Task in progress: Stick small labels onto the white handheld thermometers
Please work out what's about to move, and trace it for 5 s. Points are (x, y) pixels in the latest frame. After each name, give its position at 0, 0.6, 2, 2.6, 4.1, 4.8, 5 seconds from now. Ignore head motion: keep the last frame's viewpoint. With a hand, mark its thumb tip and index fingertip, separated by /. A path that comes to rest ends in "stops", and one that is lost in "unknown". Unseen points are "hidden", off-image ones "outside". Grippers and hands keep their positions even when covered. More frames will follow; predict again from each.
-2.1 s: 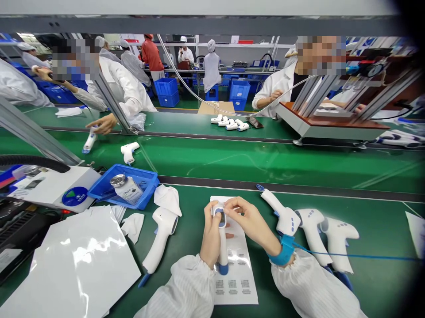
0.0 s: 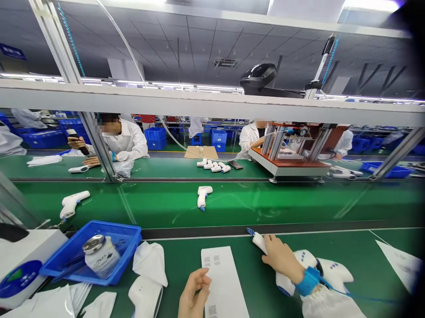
white handheld thermometer: (276, 262) (214, 311) (215, 314) (215, 316) (217, 314) (217, 317) outside
right hand: (267, 252)/(261, 239) outside/(208, 313) (218, 251)/(216, 256) (232, 312)/(237, 314) (214, 272)/(215, 277) stops

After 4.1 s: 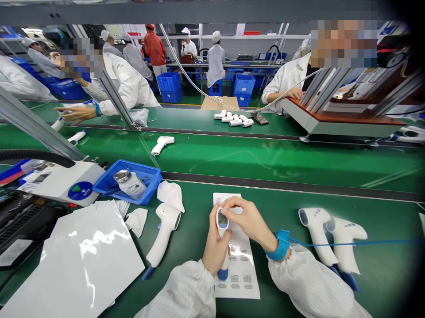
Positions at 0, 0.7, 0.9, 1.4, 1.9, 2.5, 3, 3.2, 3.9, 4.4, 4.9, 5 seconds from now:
white handheld thermometer: (223, 238) (222, 241) (222, 241) (221, 240) (221, 240) (224, 240) (220, 234) (219, 234) (221, 250) (228, 250) (221, 218) (225, 201)
left hand: (228, 228)/(218, 203) (223, 222)/(215, 204) (222, 223)/(214, 205) (222, 223)/(216, 205) (223, 221)/(218, 205) (220, 213)/(221, 205) (219, 216)/(218, 205) (218, 218)/(216, 205) (219, 216)/(215, 204) (234, 251)/(226, 208) (235, 233)/(208, 195) (232, 228)/(210, 193)
right hand: (223, 210)/(224, 214) (223, 210)/(224, 214) (223, 209)/(224, 213) (223, 210)/(224, 213) (223, 211)/(223, 213) (227, 213)/(230, 217) (235, 218)/(230, 221) (232, 219)/(229, 222) (232, 222)/(235, 223) (228, 213)/(227, 215) (221, 225)/(215, 213) (222, 205)/(220, 200)

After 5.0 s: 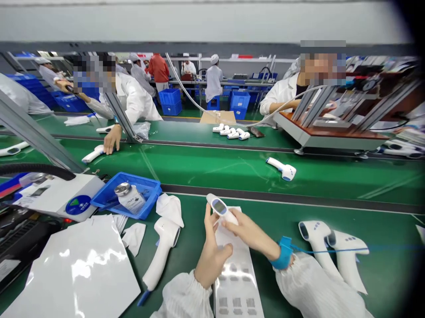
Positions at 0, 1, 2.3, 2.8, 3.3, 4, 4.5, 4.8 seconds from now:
white handheld thermometer: (226, 215) (183, 160) stops
white handheld thermometer: (284, 169) (257, 172) (203, 224) (221, 254) (233, 253) (231, 251) (232, 252) (233, 258)
left hand: (233, 243)/(210, 206) (215, 218)/(217, 211) (215, 212)/(202, 194) (231, 232)/(215, 210) (238, 257)/(224, 222) (234, 259)/(224, 222) (237, 259)/(224, 221) (233, 249)/(224, 221)
right hand: (222, 218)/(220, 213) (257, 179)/(259, 172) (219, 212)/(219, 215) (229, 242)/(232, 245) (233, 233)/(233, 238) (232, 231)/(232, 235) stops

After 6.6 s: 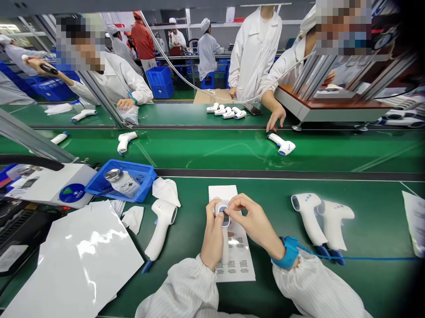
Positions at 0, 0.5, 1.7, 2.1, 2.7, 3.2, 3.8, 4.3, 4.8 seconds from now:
left hand: (220, 209)/(220, 201) (228, 220)/(220, 201) (229, 237)/(219, 197) (229, 238)/(220, 198) (227, 236)/(216, 198) (228, 239)/(217, 198) (229, 238)/(218, 197) (229, 237)/(218, 198) (227, 216)/(219, 198)
right hand: (227, 209)/(230, 214) (226, 211)/(228, 209) (226, 207)/(228, 205) stops

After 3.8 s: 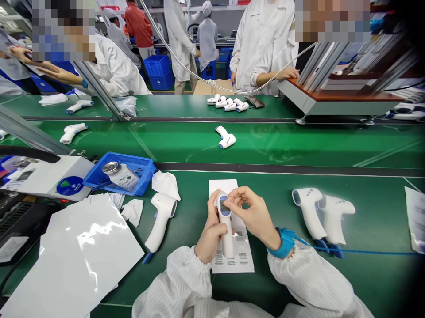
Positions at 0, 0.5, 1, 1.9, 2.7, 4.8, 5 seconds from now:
white handheld thermometer: (226, 224) (226, 225) (226, 225) (226, 223) (226, 228) hidden (204, 218)
white handheld thermometer: (226, 138) (226, 138) (226, 138) (226, 138) (226, 138) (230, 147) (270, 179)
left hand: (229, 232)/(219, 191) (229, 231)/(218, 192) (228, 210)/(219, 192) stops
right hand: (226, 202)/(229, 200) (226, 202)/(230, 200) (226, 205)/(228, 199) (228, 201)/(231, 202) (226, 200)/(225, 200) (231, 159)/(225, 156) (272, 195)/(263, 188)

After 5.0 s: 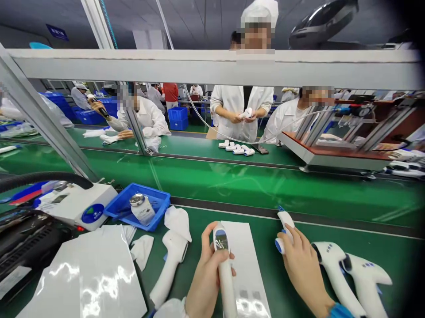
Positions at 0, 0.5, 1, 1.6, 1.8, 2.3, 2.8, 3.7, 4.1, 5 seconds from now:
white handheld thermometer: (224, 265) (252, 279) (254, 281) (254, 281) (254, 282) (250, 283) (240, 263) (243, 282) (245, 282) (250, 294)
white handheld thermometer: (286, 227) (301, 248) stops
left hand: (225, 248)/(212, 224) (256, 264)/(237, 231) (257, 265)/(240, 232) (258, 268)/(241, 234) (258, 268)/(241, 235) (243, 248)/(237, 234) (241, 251)/(235, 234) (250, 268)/(233, 233) (250, 268)/(236, 234) (262, 301)/(242, 240)
right hand: (290, 246)/(279, 237) (263, 251)/(260, 247) (258, 250)/(263, 247) (259, 248)/(263, 245) (258, 247)/(262, 242) (256, 244)/(254, 248) (252, 256)/(255, 256) (248, 250)/(254, 257) (247, 263)/(250, 239) (245, 261)/(241, 246)

